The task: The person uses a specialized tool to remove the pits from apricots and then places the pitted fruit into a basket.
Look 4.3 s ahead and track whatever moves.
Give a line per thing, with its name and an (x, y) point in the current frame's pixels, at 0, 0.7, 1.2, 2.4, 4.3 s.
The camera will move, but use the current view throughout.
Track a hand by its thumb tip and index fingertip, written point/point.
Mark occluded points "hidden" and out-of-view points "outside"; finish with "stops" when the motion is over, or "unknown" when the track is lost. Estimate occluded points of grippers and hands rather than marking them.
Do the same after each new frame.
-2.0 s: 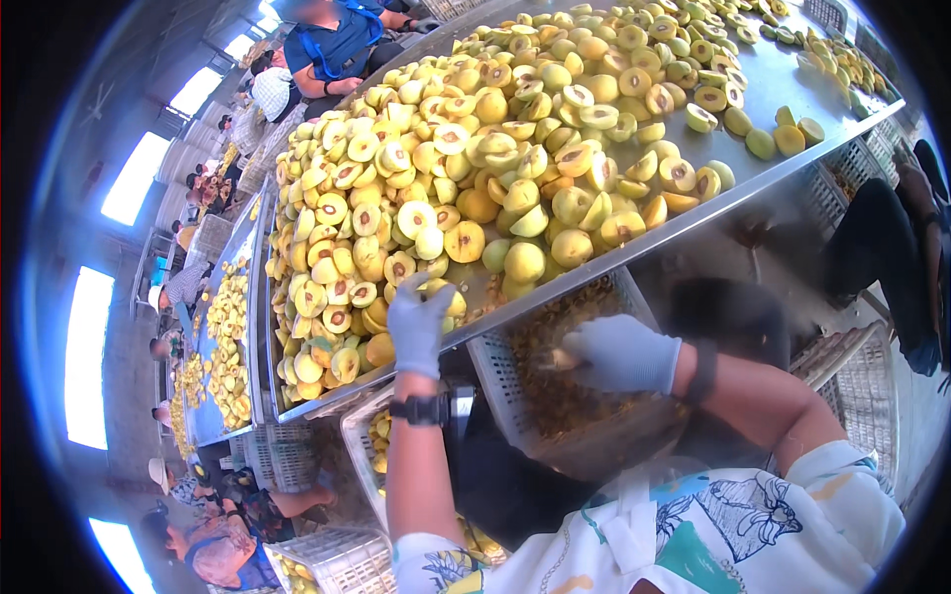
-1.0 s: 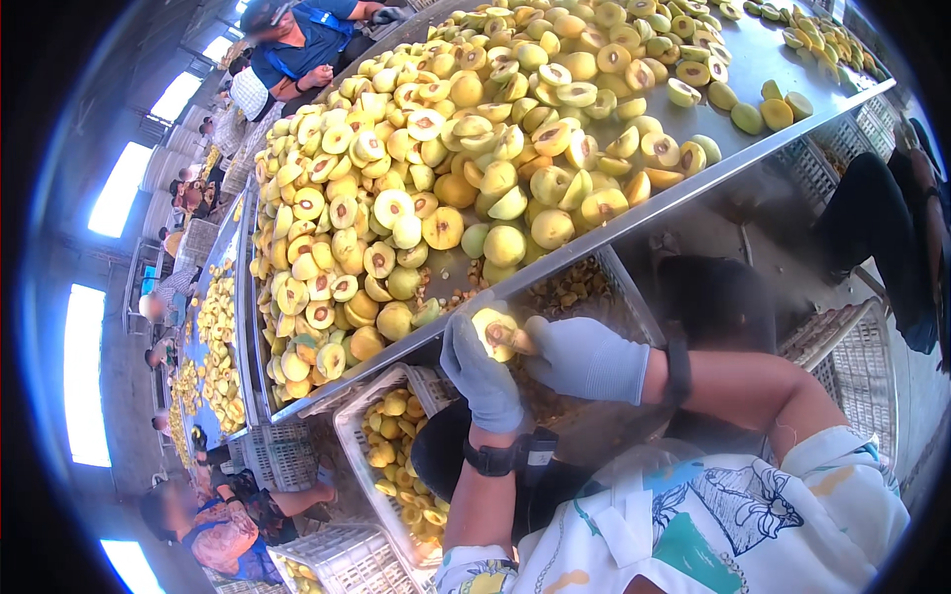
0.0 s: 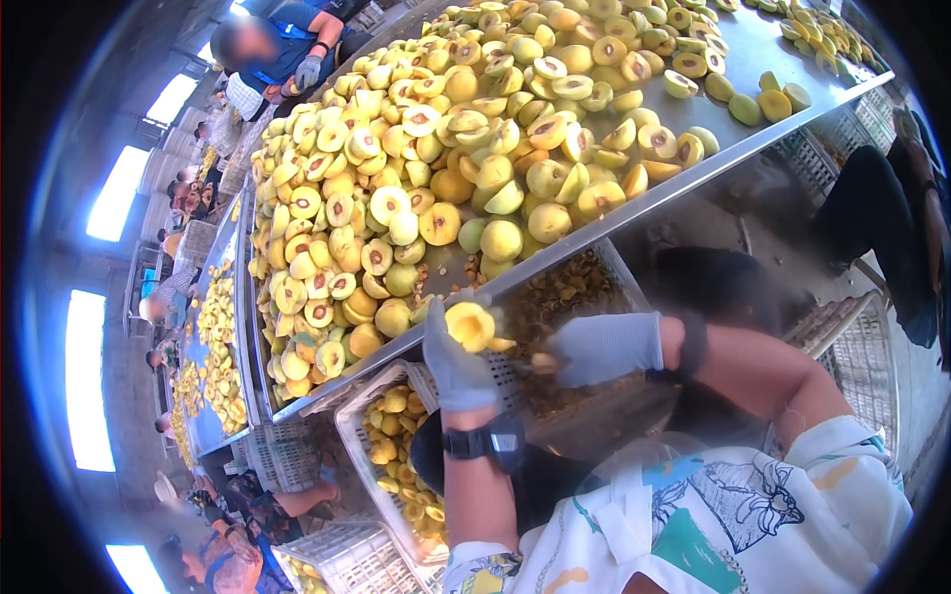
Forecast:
wooden-handled pitting tool: (541, 362) (548, 364) (543, 349) (521, 319) (575, 355)
greenish apricot half: hidden hidden (452, 254) (494, 316) (386, 386)
left hand: (435, 307)/(466, 298) (434, 301)/(410, 317) (448, 248)/(438, 251) (461, 304)/(480, 290) (388, 361)/(385, 361)
right hand: (557, 379)/(570, 380) (575, 371)/(576, 364) (566, 361)/(569, 351) (539, 338)/(545, 320) (590, 379)/(594, 375)

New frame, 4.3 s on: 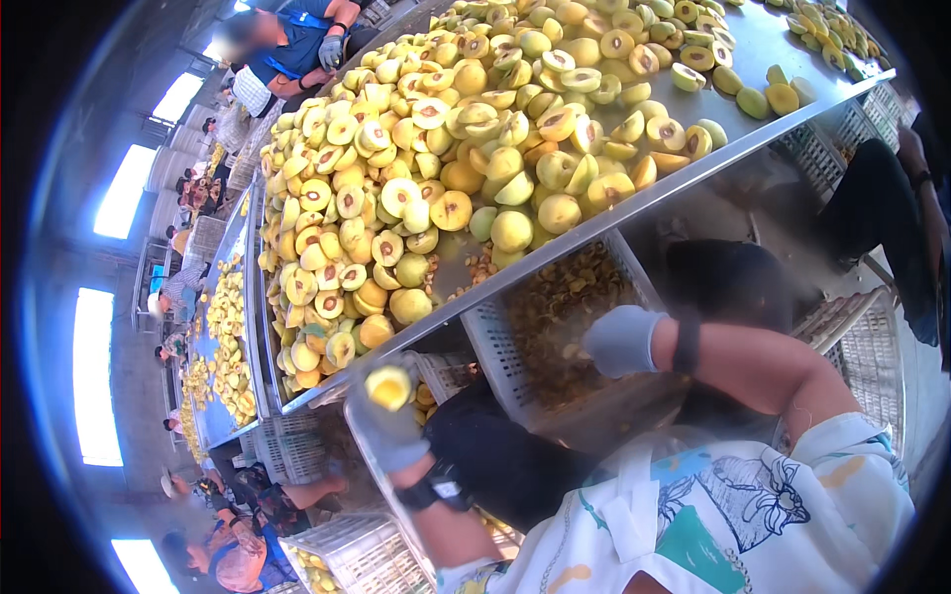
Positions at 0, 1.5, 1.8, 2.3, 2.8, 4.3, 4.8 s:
wooden-handled pitting tool: (576, 352) (509, 314) (508, 321) (508, 333) (519, 336) (526, 328) (513, 326)
yellow apricot half: (511, 230) (482, 316) (485, 318) (487, 319) (495, 321) hidden hidden
yellow apricot half: (410, 306) (410, 306) (410, 306) (410, 306) (410, 306) (436, 305) (479, 328)
left hand: (390, 362)/(387, 362) (446, 301)/(480, 285) (447, 305)/(480, 289) (448, 301)/(477, 290) (460, 302)/(491, 291) (397, 299)/(432, 276) (440, 314)/(474, 296)
right hand: (592, 375)/(596, 371) (535, 331)/(534, 311) (533, 337)/(534, 323) (516, 359)/(513, 348) (534, 363)/(530, 352) (549, 353)/(549, 333) (534, 348)/(540, 326)

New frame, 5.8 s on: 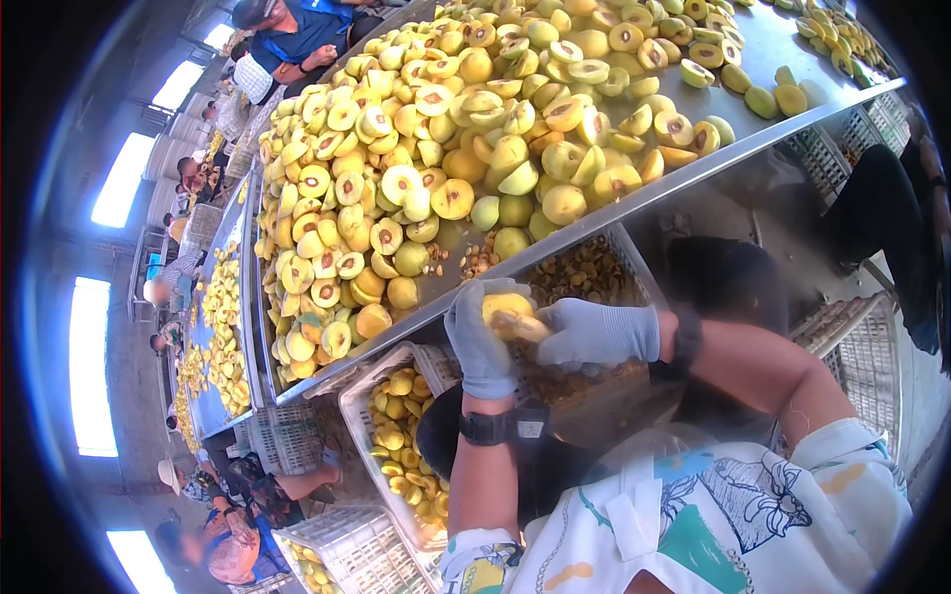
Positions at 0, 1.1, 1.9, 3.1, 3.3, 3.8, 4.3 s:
wooden-handled pitting tool: (525, 327) (527, 334) (571, 348) (544, 328) (532, 314) (536, 294) (532, 338)
yellow apricot half: (507, 312) (511, 312) (431, 351) hidden hidden hidden hidden
yellow apricot half: (410, 258) (410, 258) (410, 258) (421, 278) (447, 305) (502, 315) (488, 316)
left hand: (469, 286)/(502, 285) (471, 289)/(504, 287) (434, 338)/(419, 330) (423, 269)/(410, 265) (397, 295)/(437, 269) (454, 294)/(495, 273) (446, 300)/(481, 276)
right hand: (539, 357)/(544, 358) (540, 367)/(548, 372) (601, 361)/(596, 351) (572, 346)/(568, 330) (555, 344)/(551, 316) (541, 322)/(545, 296) (546, 365)/(551, 337)

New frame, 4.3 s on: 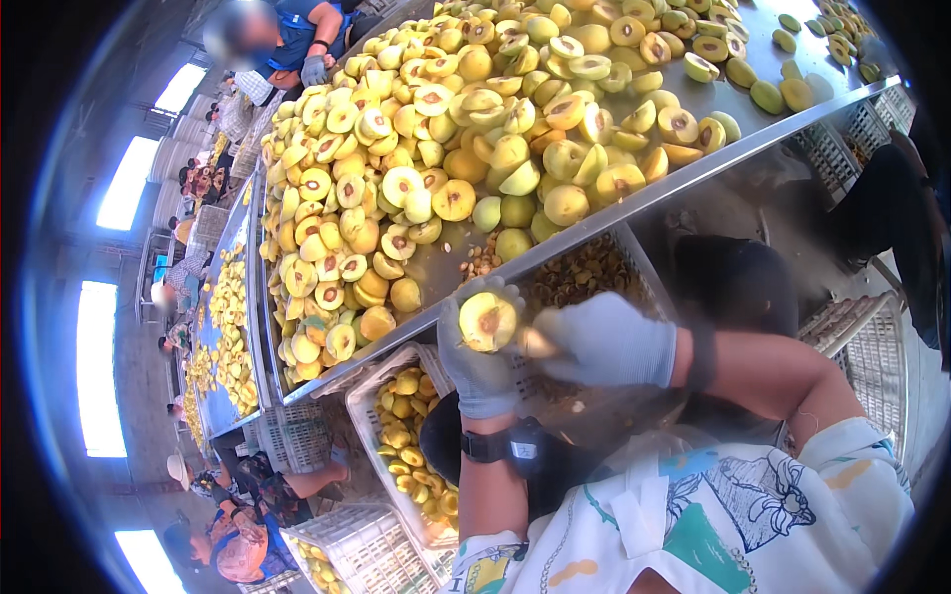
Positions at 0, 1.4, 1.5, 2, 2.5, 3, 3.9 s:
yellow apricot half: (487, 321) (501, 328) (502, 328) (502, 329) (507, 330) (513, 322) (509, 314)
left hand: (446, 304)/(480, 280) (465, 317)/(491, 297) (471, 316)/(493, 297) (466, 313)/(491, 294) (473, 304)/(507, 289) (475, 296)/(501, 290) (474, 293)/(500, 289)
right hand: (548, 369)/(552, 340) (536, 356)/(546, 337) (535, 358)/(546, 340) (534, 363)/(538, 351) (536, 367)/(543, 354) (536, 365)/(539, 362) (532, 369)/(539, 373)

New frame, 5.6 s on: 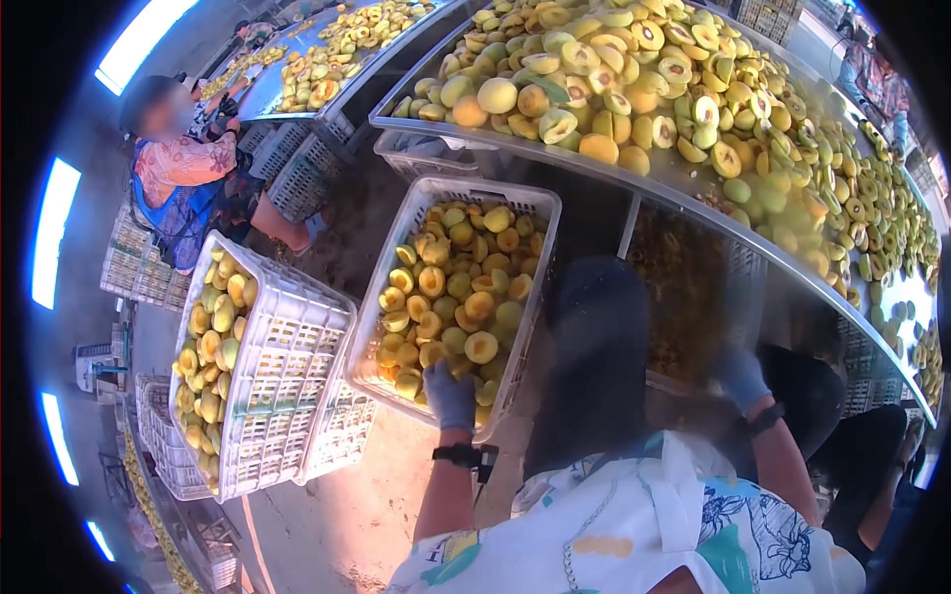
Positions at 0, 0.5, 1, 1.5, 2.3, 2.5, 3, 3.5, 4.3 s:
wooden-handled pitting tool: hidden hidden (703, 349) (689, 333) (708, 325) (721, 308) (723, 305) (741, 279) (768, 309)
left hand: (459, 370)/(445, 359) (505, 240)/(499, 234) (622, 142)/(602, 134) (559, 137)/(544, 112) (601, 132)/(599, 115) (699, 120)/(688, 95) (678, 137)/(683, 122) (705, 137)/(692, 128) (719, 180)/(715, 158)
right hand: (711, 368)/(712, 353) (694, 393)/(693, 382) (704, 372)/(704, 352) (694, 360)/(696, 345) (703, 359)/(708, 333) (719, 344)/(729, 308) (725, 342)/(731, 304) (738, 316)/(745, 278) (760, 344)/(763, 313)

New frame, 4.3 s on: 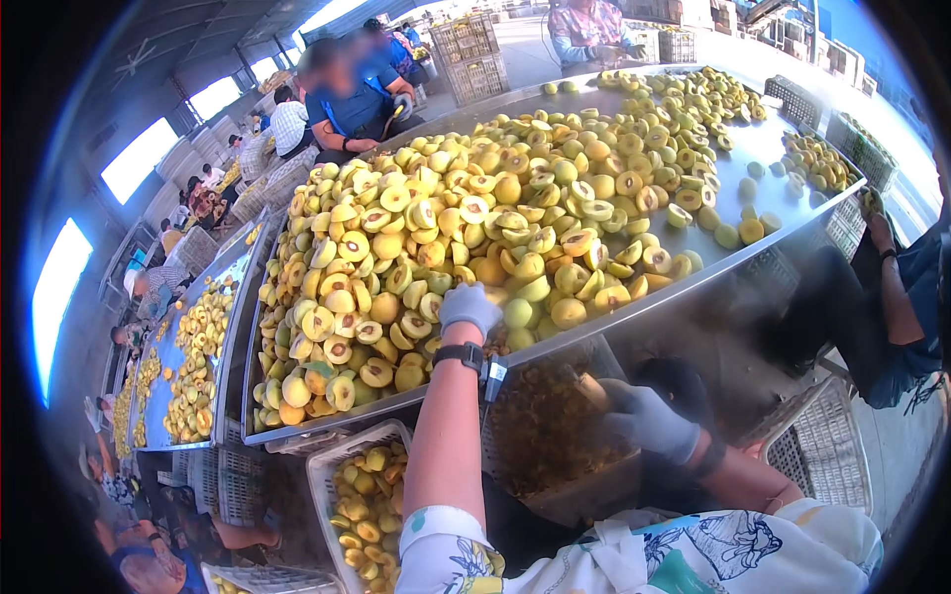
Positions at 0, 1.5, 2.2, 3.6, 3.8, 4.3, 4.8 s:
wooden-handled pitting tool: (590, 389) (508, 409) (514, 418) (511, 411) (516, 416) (525, 424) (517, 431)
pale green apricot half: hidden (425, 424) (483, 427) (506, 429) (509, 429) (491, 423) (491, 423)
left hand: (492, 308)/(480, 290) (397, 414)/(422, 409) (435, 400)/(482, 398) (478, 408)/(498, 404) (480, 409)/(500, 405) (448, 404)/(488, 392) (453, 407)/(485, 395)
right hand: (601, 426)/(592, 392) (525, 443)/(511, 402) (534, 433)/(514, 403) (514, 428)/(529, 417) (517, 432)/(528, 420) (538, 442)/(537, 418) (524, 455)/(531, 433)

